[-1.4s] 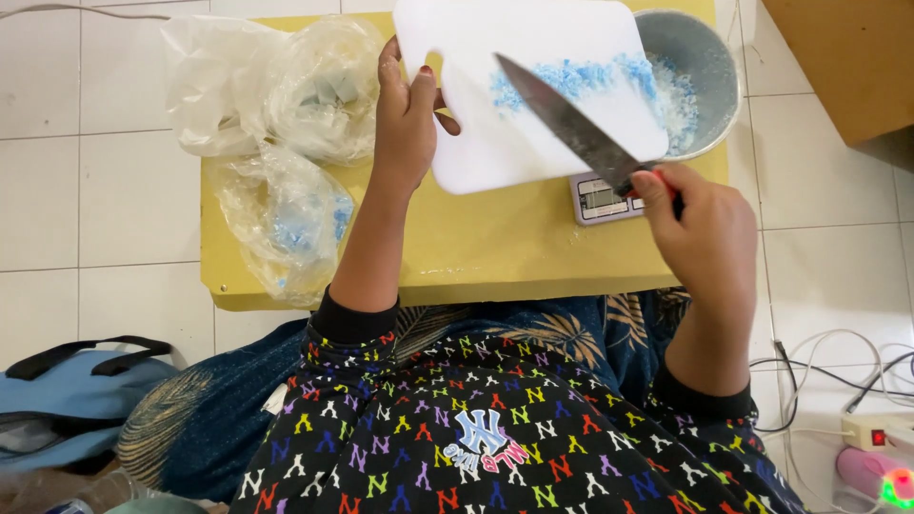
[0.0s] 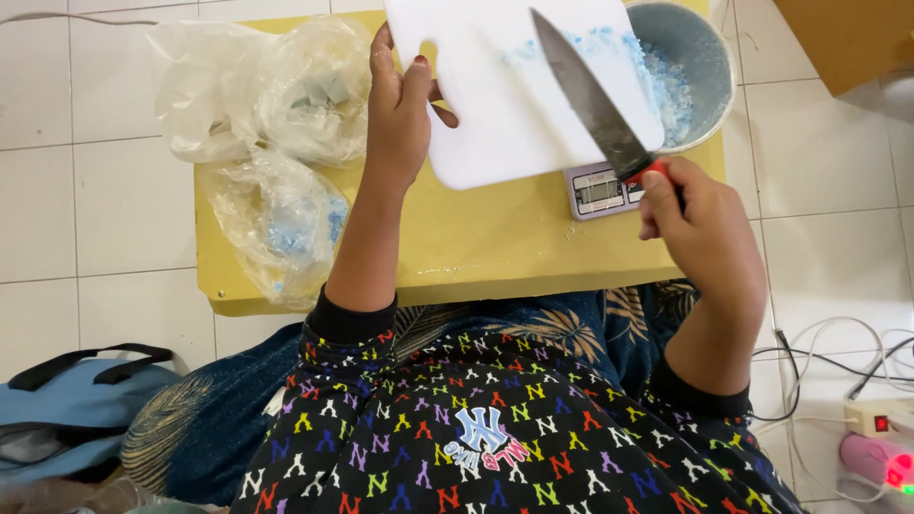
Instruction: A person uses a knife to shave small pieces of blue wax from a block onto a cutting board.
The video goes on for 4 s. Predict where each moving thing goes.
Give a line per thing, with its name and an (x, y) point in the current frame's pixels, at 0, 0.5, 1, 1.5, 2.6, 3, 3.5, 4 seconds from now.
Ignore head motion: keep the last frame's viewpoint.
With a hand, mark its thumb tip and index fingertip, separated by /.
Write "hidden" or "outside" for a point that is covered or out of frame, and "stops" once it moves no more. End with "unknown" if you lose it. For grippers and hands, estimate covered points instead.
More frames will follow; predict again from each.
white plastic cutting board: (521, 81) (523, 79) (522, 76) (520, 74) (508, 73) (505, 77) (489, 91) (438, 167)
kitchen knife with red and black handle: (607, 121) (612, 107) (679, 117) (670, 104) (659, 112) (679, 118) (667, 122) (527, 161)
pile of blue wax shavings: (626, 63) (657, 78) (677, 80) stops
left hand: (418, 65)/(407, 22) (421, 67)/(409, 24) (420, 61)/(402, 14) (417, 59)/(399, 10) (404, 58)/(390, 6) (397, 64)/(386, 11) (363, 82)/(355, 33) (323, 165)/(311, 138)
right hand: (653, 174)/(645, 199) (654, 145)/(660, 187) (719, 159)/(695, 185) (707, 138)/(684, 169) (699, 154)/(686, 182) (717, 163)/(696, 185) (703, 166)/(687, 189) (563, 204)/(571, 197)

